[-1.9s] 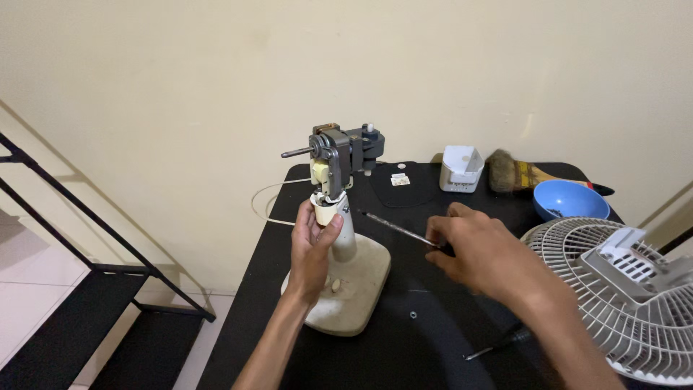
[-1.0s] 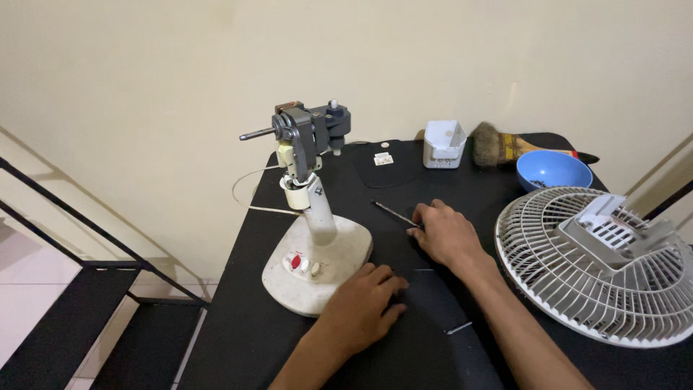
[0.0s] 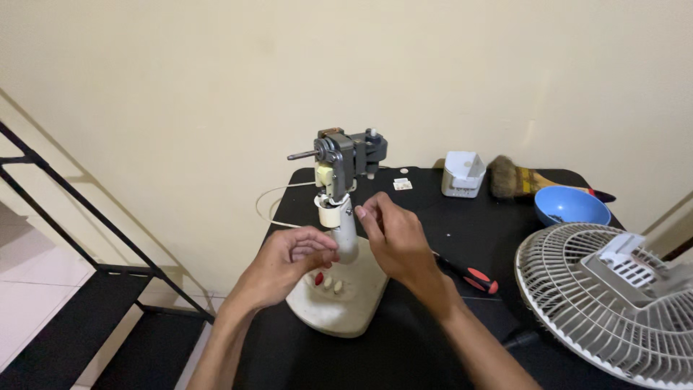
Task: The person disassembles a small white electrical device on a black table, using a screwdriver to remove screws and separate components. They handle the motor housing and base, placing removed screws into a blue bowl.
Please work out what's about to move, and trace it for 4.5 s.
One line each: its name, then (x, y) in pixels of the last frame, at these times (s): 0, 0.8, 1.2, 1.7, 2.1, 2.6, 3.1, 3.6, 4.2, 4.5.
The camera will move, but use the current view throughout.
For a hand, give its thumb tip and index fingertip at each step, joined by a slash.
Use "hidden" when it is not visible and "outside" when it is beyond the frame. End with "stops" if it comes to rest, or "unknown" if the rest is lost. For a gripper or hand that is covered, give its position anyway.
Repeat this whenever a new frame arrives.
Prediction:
left hand: (332, 256)/(338, 249) (321, 220)/(326, 212) (322, 219)/(326, 212) (323, 220)/(327, 213) (323, 219)/(326, 211) (325, 221)/(328, 213) (323, 220)/(326, 213) (324, 221)/(327, 214) (321, 217)/(321, 207) (321, 217)/(320, 206)
right hand: (359, 208)/(369, 213) (348, 214)/(359, 214) (355, 218)/(363, 213) (352, 202)/(358, 220) (350, 214)/(357, 215) (350, 213)/(359, 212) (354, 203)/(353, 230) stops

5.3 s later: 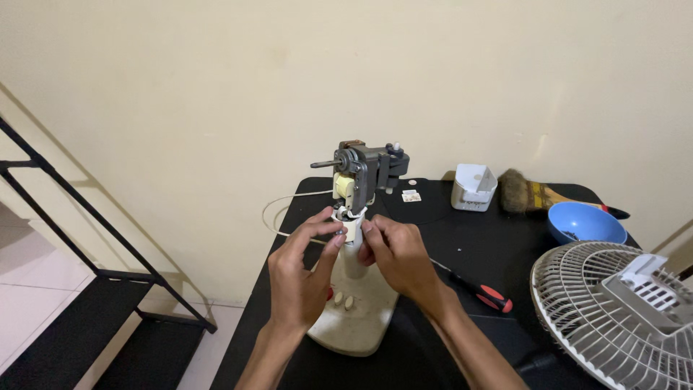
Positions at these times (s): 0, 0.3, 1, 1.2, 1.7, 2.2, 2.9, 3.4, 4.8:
right hand: (365, 223)/(365, 247) (364, 227)/(368, 246) (368, 225)/(373, 241) (363, 230)/(372, 232) (371, 217)/(368, 248) (369, 224)/(360, 249) (371, 219)/(361, 244) (367, 228)/(372, 236) (365, 230)/(371, 238)

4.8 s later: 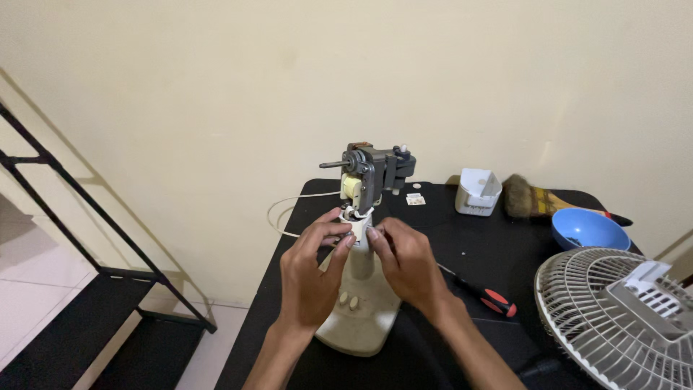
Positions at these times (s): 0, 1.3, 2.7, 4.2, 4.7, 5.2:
long metal bolt: hidden hidden (378, 237) (368, 246) stops
left hand: (350, 236)/(346, 227) (350, 236)/(347, 229) (355, 244)/(348, 230) (364, 252)/(356, 238) (365, 254)/(360, 241) (358, 245)/(354, 238)
right hand: (371, 232)/(377, 240) (375, 225)/(371, 245) (379, 244)/(374, 225) (383, 247)/(377, 247) (379, 243)/(383, 261) (370, 254)/(376, 243)

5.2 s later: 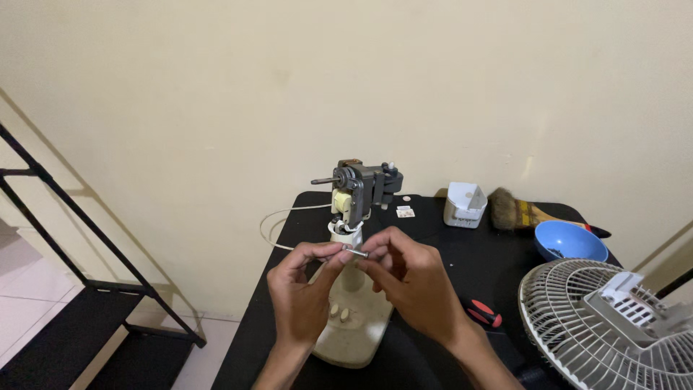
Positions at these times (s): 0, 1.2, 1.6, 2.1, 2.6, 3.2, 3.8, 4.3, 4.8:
small metal nut: (345, 248) (348, 249) (346, 247) (347, 247) (346, 248) (347, 252) (371, 247) hidden hidden
long metal bolt: (356, 252) (356, 255) (351, 250) (353, 249) (352, 251) (351, 254) (378, 247) (465, 208) hidden
left hand: (347, 255)/(343, 249) (344, 253)/(346, 246) (342, 255)/(341, 246) (342, 257)/(342, 247) (343, 258)/(339, 248) (340, 260)/(336, 249) (349, 267)/(345, 247) (377, 270)/(380, 264) (414, 299)/(416, 294)
right hand: (358, 264)/(364, 254) (355, 266)/(368, 254) (359, 258)/(364, 262) (359, 249)/(366, 268) (360, 248)/(365, 263) (365, 258)/(367, 262) (381, 253)/(383, 249) (472, 206)/(464, 199) (554, 230)/(546, 230)

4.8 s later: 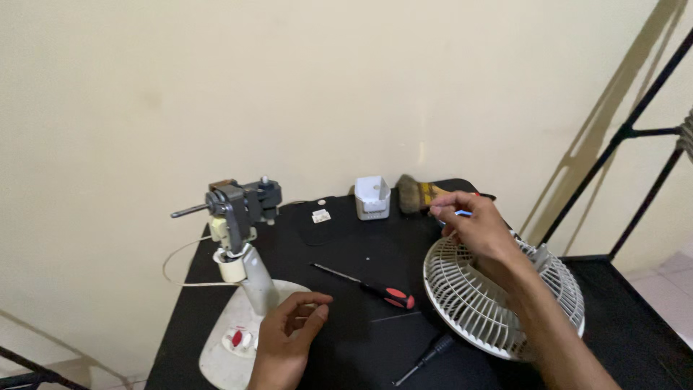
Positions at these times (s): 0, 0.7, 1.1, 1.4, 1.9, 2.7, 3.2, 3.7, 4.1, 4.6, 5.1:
grey fan motor assembly: (238, 209) (238, 209) (238, 209) (238, 209) (238, 209) (235, 207) (234, 207) (232, 225) (223, 238) (217, 260) (215, 256)
left hand: (325, 309)/(329, 302) (390, 255)/(394, 251) (422, 249)/(422, 245) (403, 258)/(403, 251) (239, 259)/(249, 268) (246, 242)/(244, 232) (245, 243)/(246, 231) (248, 271)/(237, 234) (245, 283)/(238, 251) (248, 289)/(232, 263) (241, 288)/(222, 249)
right hand: (436, 212)/(432, 213) (473, 205)/(472, 205) (473, 217)/(464, 214) (455, 200)/(455, 195) (312, 225)/(312, 217) (236, 305)/(244, 268) (239, 302)/(244, 272) (241, 300)/(248, 271) (246, 292)/(255, 268) (243, 288)/(256, 265) (243, 286)/(253, 263)

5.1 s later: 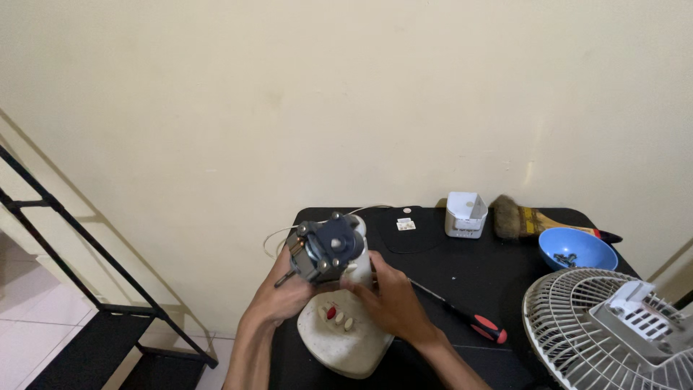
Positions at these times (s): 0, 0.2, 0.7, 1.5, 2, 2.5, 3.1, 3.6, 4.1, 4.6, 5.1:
grey fan motor assembly: (325, 248) (326, 244) (324, 250) (330, 253) (333, 254) (335, 258) (317, 263) (317, 265) (299, 252) (289, 241) (276, 235)
white fan base with stand: (345, 319) (345, 319) (345, 320) (347, 320) (350, 320) (349, 321) (346, 319) (344, 317) (345, 313) (347, 317) (358, 324)
left hand: (345, 284)/(331, 242) (345, 282)/(337, 254) (339, 287)/(331, 256) (342, 287)/(335, 251) (341, 291)/(334, 252) (341, 289)/(335, 251) (335, 290)/(331, 243) (332, 287)/(331, 246) (325, 286)/(323, 252) (321, 281)/(316, 245) (314, 275)/(308, 233)
right hand: (344, 281)/(354, 260) (344, 282)/(354, 262) (346, 284)/(357, 259) (348, 285)/(355, 259) (350, 285)/(357, 267) (352, 285)/(361, 276) (346, 280)/(357, 260) (347, 280)/(358, 255) (347, 280)/(360, 254) (347, 285)/(358, 259) (350, 291)/(351, 259)

